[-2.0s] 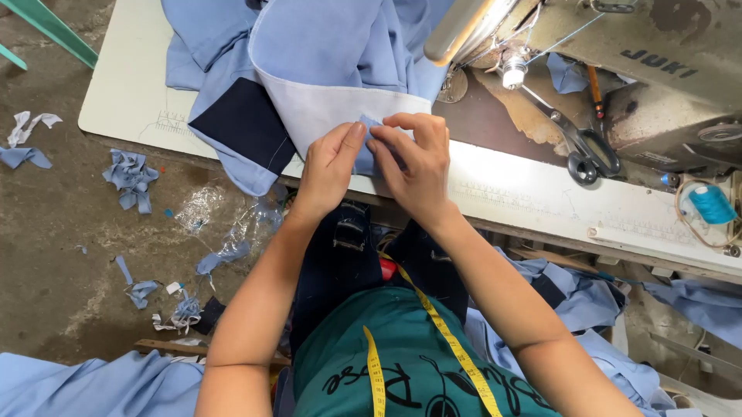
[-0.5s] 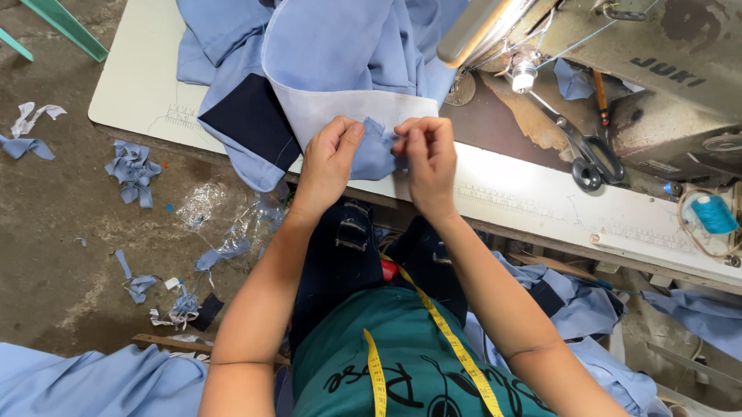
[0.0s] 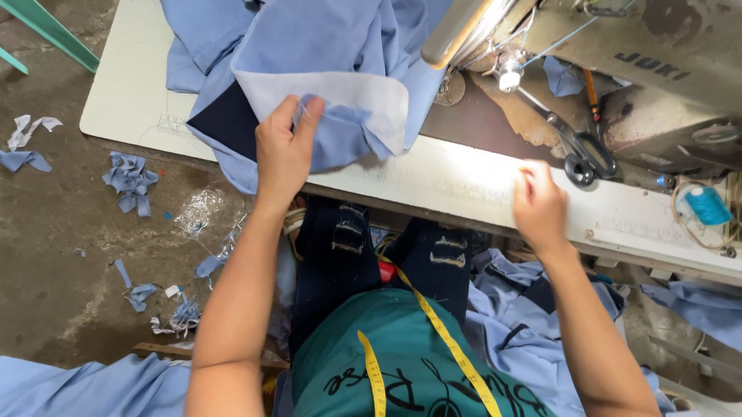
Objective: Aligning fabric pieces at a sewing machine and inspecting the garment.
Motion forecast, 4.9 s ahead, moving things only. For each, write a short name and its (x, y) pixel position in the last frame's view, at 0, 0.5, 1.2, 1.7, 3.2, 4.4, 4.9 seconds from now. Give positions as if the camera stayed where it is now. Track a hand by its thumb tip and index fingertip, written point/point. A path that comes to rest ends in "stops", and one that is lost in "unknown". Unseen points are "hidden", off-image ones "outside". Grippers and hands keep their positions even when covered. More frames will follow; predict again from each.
light blue garment with white facing and navy trim: (315, 70) (319, 65) (319, 87) (317, 94) (316, 91) (318, 87) (312, 81)
left hand: (314, 99)/(306, 134) (366, 116)/(349, 135) (393, 228)/(392, 217) (384, 204)/(383, 201) (375, 195)/(372, 199) (391, 150)/(390, 164) (381, 137)/(388, 164)
right hand: (520, 175)/(521, 169) (378, 149)/(393, 110) (396, 198)/(401, 203) (390, 207)/(399, 206) (386, 196)/(394, 194) (413, 150)/(407, 159) (402, 145)/(400, 141)

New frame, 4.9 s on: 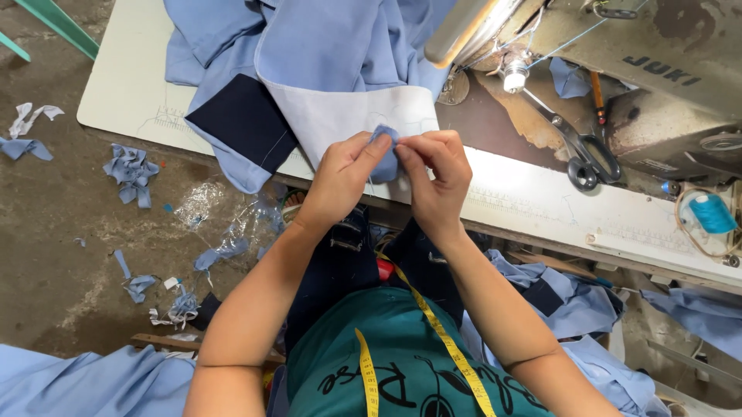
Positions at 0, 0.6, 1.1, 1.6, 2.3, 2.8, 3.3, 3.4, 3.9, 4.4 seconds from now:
left hand: (381, 136)/(388, 163) (376, 127)/(382, 146) (392, 175)/(405, 171) (400, 189)/(397, 185) (380, 176)/(383, 182) (403, 231)/(407, 224) (387, 191)/(381, 204) (408, 222)/(402, 229) (387, 188)/(389, 195) (391, 206)/(386, 213)
right hand: (402, 145)/(401, 140) (410, 142)/(411, 147) (440, 181)/(411, 182) (403, 187)/(399, 172) (389, 196)/(385, 183) (398, 194)/(397, 188) (396, 204)/(394, 204) (395, 200)/(391, 200) (395, 200)/(394, 195) (395, 204)/(394, 201)

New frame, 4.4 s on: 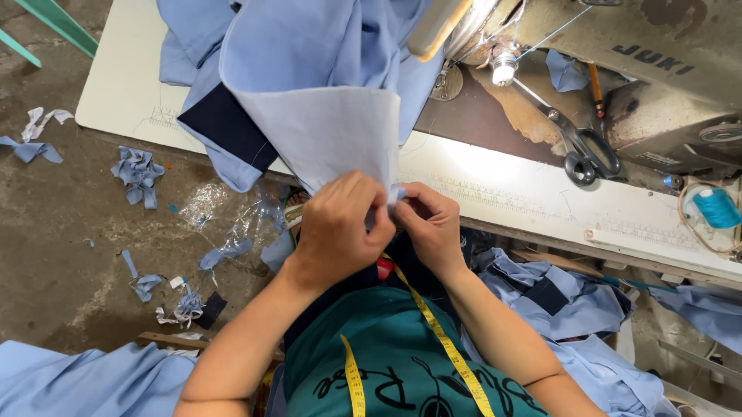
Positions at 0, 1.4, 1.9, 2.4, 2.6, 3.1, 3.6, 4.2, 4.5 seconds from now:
light blue garment with white facing and navy trim: (299, 86) (307, 74) outside (122, 7) (243, 59) (270, 73) (269, 74) (264, 79) (266, 104)
left hand: (382, 203)/(376, 210) (314, 146)/(342, 125) outside unknown
right hand: (387, 201)/(386, 198) (354, 162)/(378, 125) outside outside (379, 115)/(378, 127) (366, 150)/(388, 112) (399, 136)/(400, 153) (448, 159)/(460, 146) (423, 204)/(411, 211)

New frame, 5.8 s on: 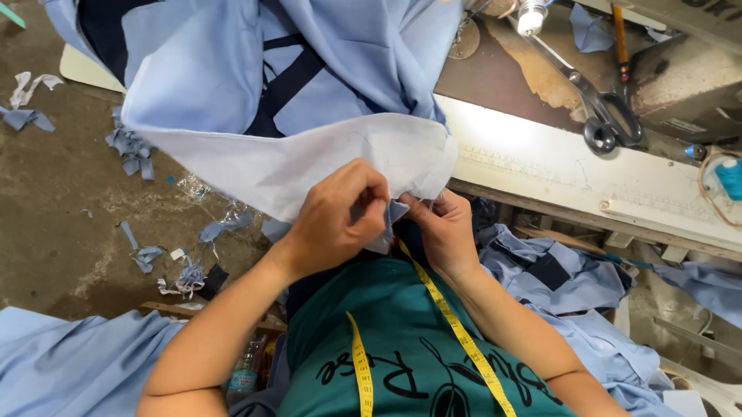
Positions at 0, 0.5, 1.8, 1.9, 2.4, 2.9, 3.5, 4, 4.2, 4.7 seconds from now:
light blue garment with white facing and navy trim: (272, 104) (276, 94) (275, 91) (275, 86) (272, 94) (270, 88) (272, 84) stops
left hand: (382, 198)/(386, 199) (388, 181)/(387, 186) (413, 179)/(405, 176) (416, 181)/(410, 169) (408, 168)/(434, 157) (392, 163)/(407, 166) (384, 265)/(398, 277) (430, 175)/(421, 182) (409, 188)/(412, 186) (392, 172)/(389, 157)
right hand: (404, 193)/(404, 188) (417, 179)/(409, 180) (409, 183)/(411, 189) (408, 187)/(409, 195) (425, 188)/(418, 209) (435, 178)/(430, 207) (441, 172)/(440, 203) (447, 183)/(423, 196) (447, 168)/(435, 185) (440, 154)/(435, 168)

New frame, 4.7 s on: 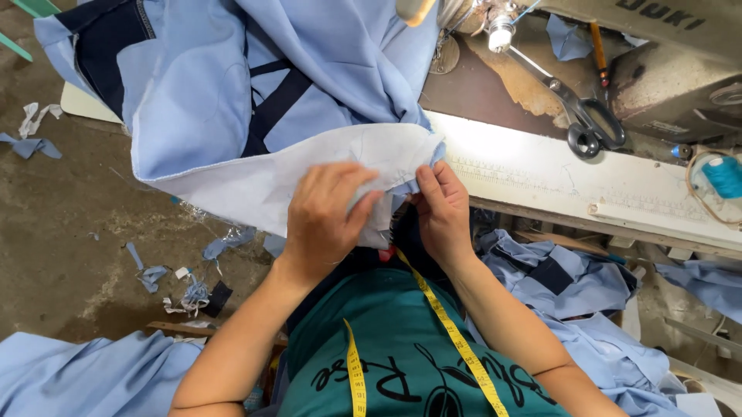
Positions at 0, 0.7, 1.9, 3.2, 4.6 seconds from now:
light blue garment with white facing and navy trim: (261, 107) (261, 91) (255, 43) (248, 42) (260, 70)
left hand: (376, 187)/(372, 172) (315, 83)/(306, 87) (370, 132)/(369, 127) (369, 135)/(363, 135) (382, 166)/(383, 162)
right hand: (424, 166)/(420, 179) (390, 179)/(398, 146) (385, 135)/(401, 128) (382, 140)/(377, 144) (400, 152)/(396, 169)

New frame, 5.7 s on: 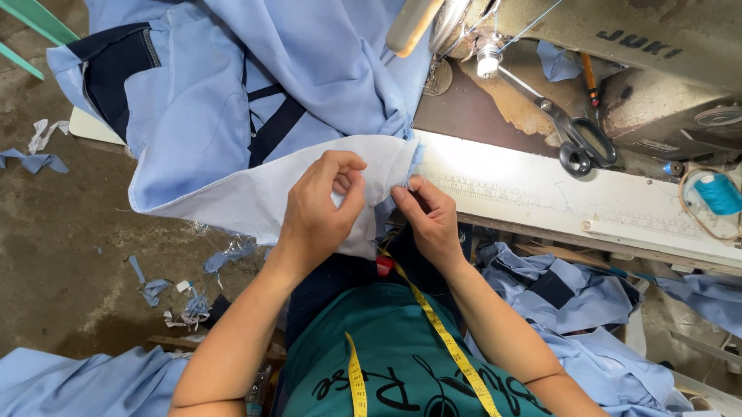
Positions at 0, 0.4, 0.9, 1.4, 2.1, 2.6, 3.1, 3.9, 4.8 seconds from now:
light blue garment with white facing and navy trim: (257, 114) (252, 117) (255, 116) (247, 117) (244, 117) stops
left hand: (359, 176)/(361, 165) (372, 185)/(374, 188) (415, 261)/(416, 266) (335, 186)/(348, 138) (337, 158)/(336, 114) (330, 153)/(340, 112) (335, 159)/(345, 105) (330, 166)/(330, 102) (368, 207)/(374, 199)
right hand: (394, 187)/(396, 202) (393, 191)/(393, 205) (392, 180)/(391, 191) (375, 173)/(380, 134) (377, 147)/(373, 124) (373, 149)/(369, 131) (357, 167)/(356, 161) (404, 157)/(403, 162) (384, 186)/(384, 161)

